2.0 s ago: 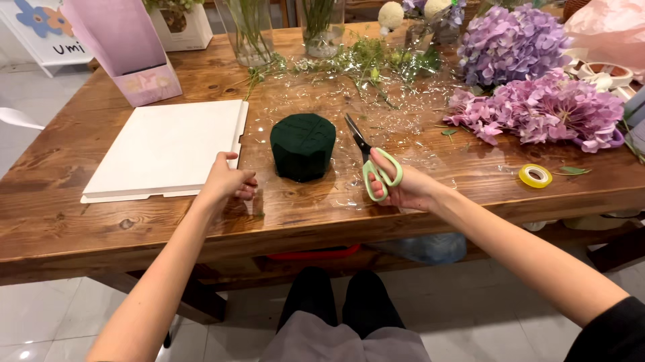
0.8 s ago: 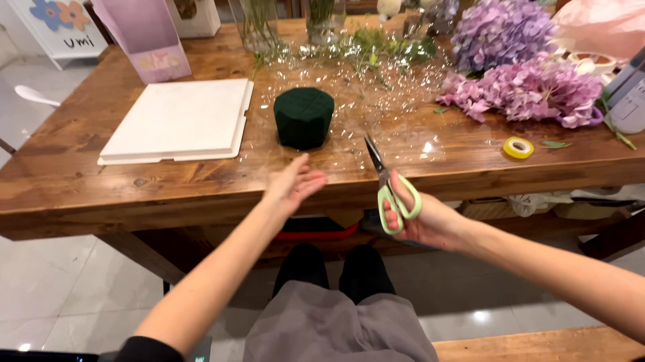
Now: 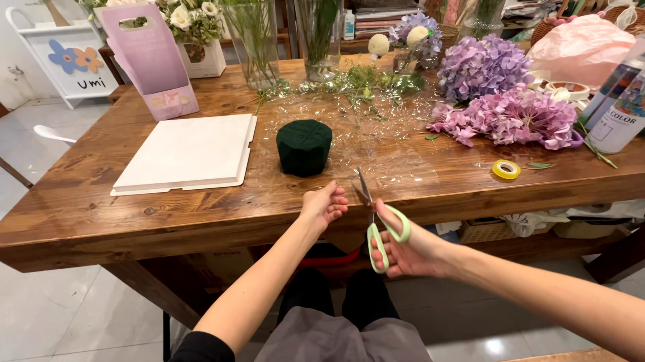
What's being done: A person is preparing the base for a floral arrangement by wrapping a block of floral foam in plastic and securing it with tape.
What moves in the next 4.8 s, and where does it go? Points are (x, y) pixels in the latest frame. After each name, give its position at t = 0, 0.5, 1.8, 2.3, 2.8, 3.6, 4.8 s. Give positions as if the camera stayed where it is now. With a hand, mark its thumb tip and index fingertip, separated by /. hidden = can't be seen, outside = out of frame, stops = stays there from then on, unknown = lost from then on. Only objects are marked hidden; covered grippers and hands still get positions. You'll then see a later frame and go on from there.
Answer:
green-handled scissors: (375, 215) (369, 212) (362, 200) (362, 194) (360, 187) (360, 175) (354, 157)
left hand: (334, 181)/(343, 191) (337, 178)/(346, 192) (348, 187)/(355, 198) (349, 187)/(355, 199) (350, 189)/(357, 200) (351, 182)/(355, 195) (355, 185)/(359, 198)
right hand: (374, 201)/(372, 248) (367, 197)/(366, 237) (358, 182)/(362, 221) (357, 179)/(362, 218) (356, 171)/(361, 206) (356, 156)/(358, 190) (348, 140)/(354, 172)

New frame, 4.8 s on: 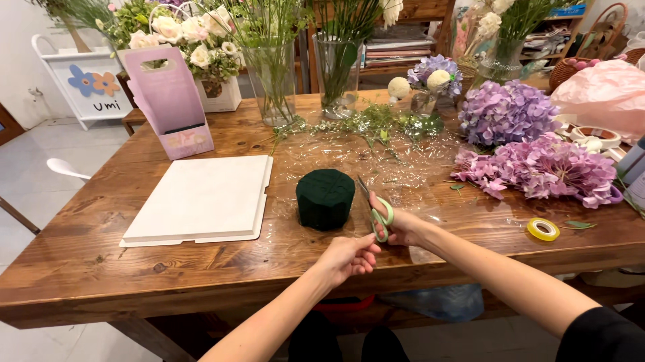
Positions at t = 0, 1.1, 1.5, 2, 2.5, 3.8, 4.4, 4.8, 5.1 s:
green-handled scissors: (373, 206) (423, 195) (422, 179) (422, 181) (395, 177) (375, 171) (362, 173) (367, 174) (368, 176)
clear plastic offcut: (378, 156) (392, 150) (391, 152) (392, 153) (393, 141) (385, 128) (385, 127) (373, 132) (372, 136)
left hand: (374, 236)/(378, 250) (348, 123)/(350, 128) (348, 155)/(361, 160) (380, 179)/(386, 186) (385, 160)/(388, 172) (382, 136)/(388, 145) (380, 135)/(385, 144) (358, 142)/(356, 156) (352, 153)/(347, 169)
right hand: (367, 190)/(373, 222) (425, 178)/(439, 218) (422, 182)/(442, 196) (423, 189)/(438, 191) (397, 185)/(411, 187) (382, 179)/(393, 179) (368, 182)/(375, 182) (373, 183)/(376, 184) (374, 185)/(376, 184)

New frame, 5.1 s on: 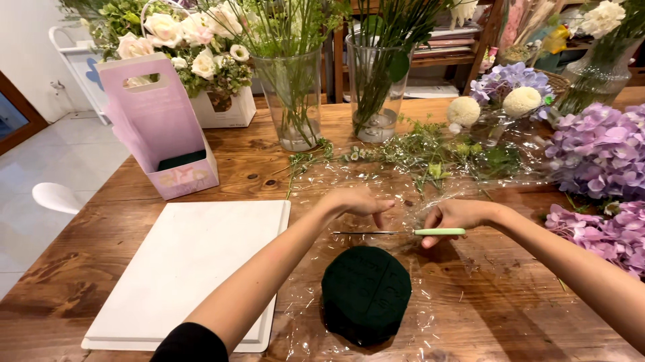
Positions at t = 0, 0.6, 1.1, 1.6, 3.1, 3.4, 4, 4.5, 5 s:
green-handled scissors: (415, 232) (412, 229) (394, 226) (377, 233) (367, 227) (354, 223) (455, 216) (489, 268) (489, 268)
clear plastic offcut: (423, 179) (415, 181) (417, 177) (417, 177) (411, 178) (416, 176) (438, 178) (490, 173) (516, 178)
left hand: (396, 204)/(387, 222) (393, 198)/(374, 215) (378, 182)/(367, 201) (393, 170)/(386, 198) (334, 159)/(331, 163) (355, 151)/(351, 156) (359, 117)/(360, 111) (469, 104)/(476, 95) (579, 138)/(569, 122)
right hand: (424, 247)/(425, 243) (418, 242)/(423, 243) (402, 240)/(409, 240) (381, 245)/(392, 246) (368, 242)/(389, 239) (354, 236)/(376, 237) (451, 235)/(469, 246) (501, 272)/(508, 247) (505, 188)/(521, 190)

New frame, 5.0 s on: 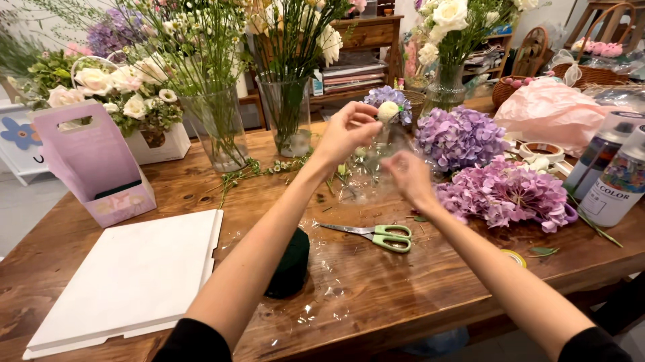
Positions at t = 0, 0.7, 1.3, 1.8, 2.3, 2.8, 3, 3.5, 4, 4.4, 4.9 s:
clear plastic offcut: (371, 161) (385, 108) (410, 74) (413, 60) (437, 35) (420, 88) (412, 98) (439, 87) (403, 104) (408, 122) (420, 84)
left hand: (380, 125)/(378, 117) (363, 145)/(350, 140) (368, 108)/(351, 90) (407, 82)/(387, 97) (428, 52)/(416, 58) (389, 60)/(382, 74) (373, 80)/(372, 90) (382, 84)/(384, 90) (369, 73)/(368, 78) (364, 86)/(365, 90) (375, 79)/(375, 84)
right hand: (370, 171)/(383, 171) (411, 106)/(430, 106) (418, 106)/(426, 112) (400, 99)/(407, 102) (441, 47)/(443, 62) (430, 102)/(430, 110) (418, 104)/(422, 108) (441, 95)/(444, 99) (404, 126)/(402, 119) (411, 140)/(410, 140) (423, 88)/(425, 91)

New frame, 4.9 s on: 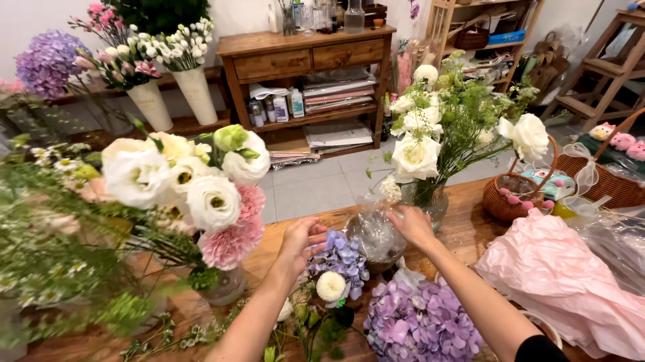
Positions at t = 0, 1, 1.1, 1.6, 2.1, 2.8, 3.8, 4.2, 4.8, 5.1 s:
left hand: (315, 219)/(318, 218) (224, 350)/(228, 344) outside outside outside outside outside outside outside outside
right hand: (383, 217)/(388, 212) (292, 346)/(294, 337) outside outside outside outside outside outside outside outside

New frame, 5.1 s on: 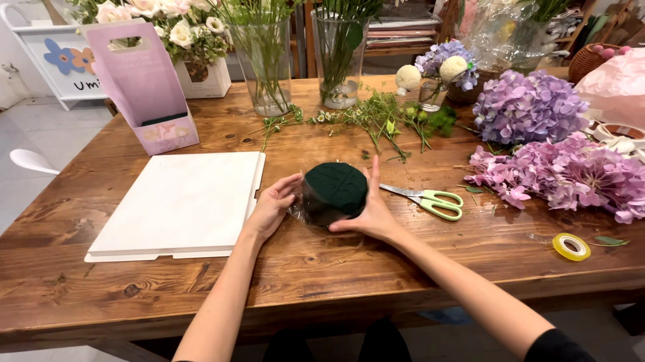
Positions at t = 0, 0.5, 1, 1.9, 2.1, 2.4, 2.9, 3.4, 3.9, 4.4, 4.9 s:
yellow tape roll: (571, 246) (571, 246) (571, 246) (571, 246) (571, 246) (571, 246) (571, 246) (562, 253) (455, 202) (326, 196) (321, 220)
clear plastic sheet: (322, 217) (328, 215) (335, 220) stops
left hand: (300, 198)/(302, 172) (326, 224)/(294, 167) (338, 200)/(318, 166) (339, 167)/(331, 158) (330, 163)/(331, 158) (330, 165)/(332, 161) (332, 135)/(326, 128) (403, 125)/(402, 120) (444, 184)/(435, 175) (343, 198)/(327, 158) (331, 211)/(330, 217)
right hand: (327, 235)/(374, 155) (324, 216)/(374, 153) (331, 209)/(378, 150) (331, 213)/(363, 148) (325, 214)/(363, 151) (334, 212)/(364, 148) (458, 205)/(451, 199) (530, 241)/(539, 237) (453, 175)/(440, 169) (332, 168)/(331, 178) (342, 191)/(336, 192)

